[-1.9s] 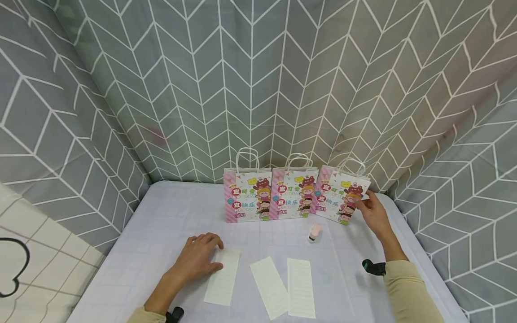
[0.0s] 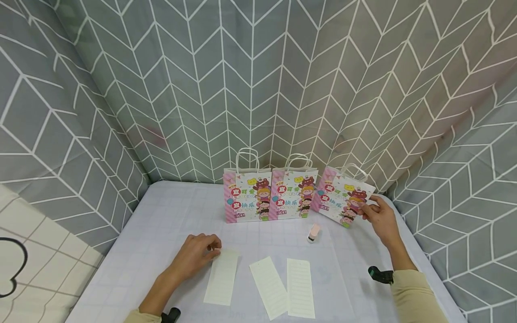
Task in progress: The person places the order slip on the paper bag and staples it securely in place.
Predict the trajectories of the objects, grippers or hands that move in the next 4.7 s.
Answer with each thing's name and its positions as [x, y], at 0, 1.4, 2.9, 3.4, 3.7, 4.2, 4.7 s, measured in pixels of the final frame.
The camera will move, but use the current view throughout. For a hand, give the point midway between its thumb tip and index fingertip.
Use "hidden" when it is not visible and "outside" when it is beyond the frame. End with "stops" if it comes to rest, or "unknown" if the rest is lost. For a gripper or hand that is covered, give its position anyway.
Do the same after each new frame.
pink and white cartoon paper bag: [342, 197] [350, 198] [344, 202] [344, 204] [343, 204] [341, 204] [330, 207]
right hand: [366, 200] [375, 204] [372, 210] [371, 210] [370, 209] [370, 208] [360, 210]

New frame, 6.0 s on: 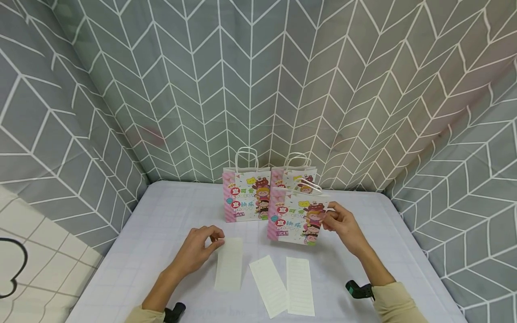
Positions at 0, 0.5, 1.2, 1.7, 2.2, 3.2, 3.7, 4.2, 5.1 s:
pink and white cartoon paper bag: [296, 217] [291, 220] [285, 223] [281, 223] [276, 224] stops
white paper order slip: [229, 264] [235, 259] [241, 249] [249, 242] [257, 235] [269, 223] [272, 222] stops
left hand: [221, 244] [225, 242] [230, 239] [238, 234] [244, 227] [259, 217] [263, 212] [264, 209] [264, 206]
right hand: [322, 215] [315, 217] [308, 220] [302, 219] [297, 219] [294, 218] stops

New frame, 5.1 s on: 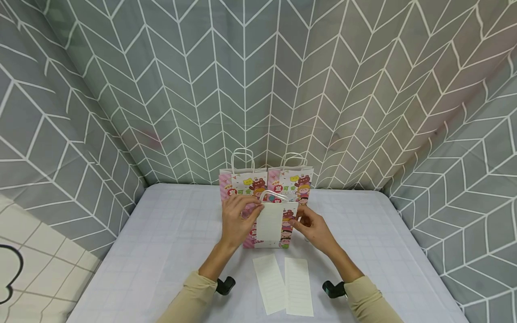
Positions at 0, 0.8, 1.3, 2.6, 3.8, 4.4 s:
right hand: [290, 219] [289, 217] [288, 210] [286, 206] [288, 204] [305, 209]

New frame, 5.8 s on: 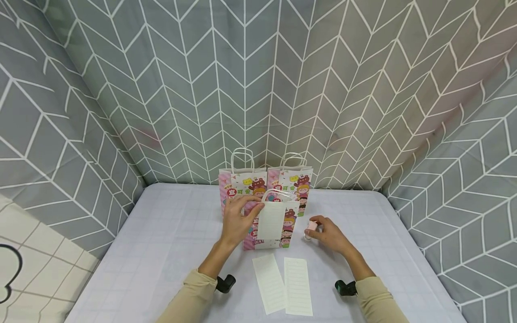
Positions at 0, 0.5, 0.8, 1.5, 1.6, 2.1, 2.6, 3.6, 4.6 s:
small pink stapler: [311, 230] [311, 227] [311, 227] [309, 216] [310, 213] [317, 193] [302, 182] [283, 191] [279, 195]
right hand: [307, 227] [306, 227] [306, 228] [304, 216] [305, 213] [312, 192] [301, 181] [279, 191] [275, 196]

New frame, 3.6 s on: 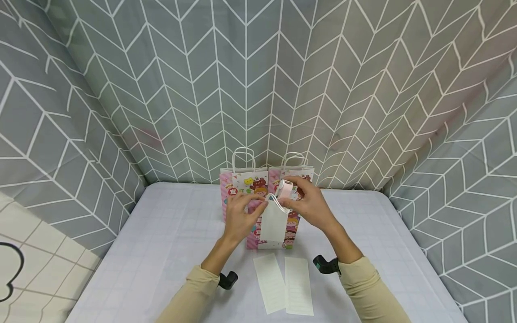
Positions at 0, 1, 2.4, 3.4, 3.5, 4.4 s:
small pink stapler: [284, 191] [281, 195] [281, 197] [281, 197] [281, 198] [281, 201]
left hand: [264, 203] [267, 202] [275, 207] stops
right hand: [280, 191] [276, 196] [275, 197] [275, 200] [277, 201] [280, 212]

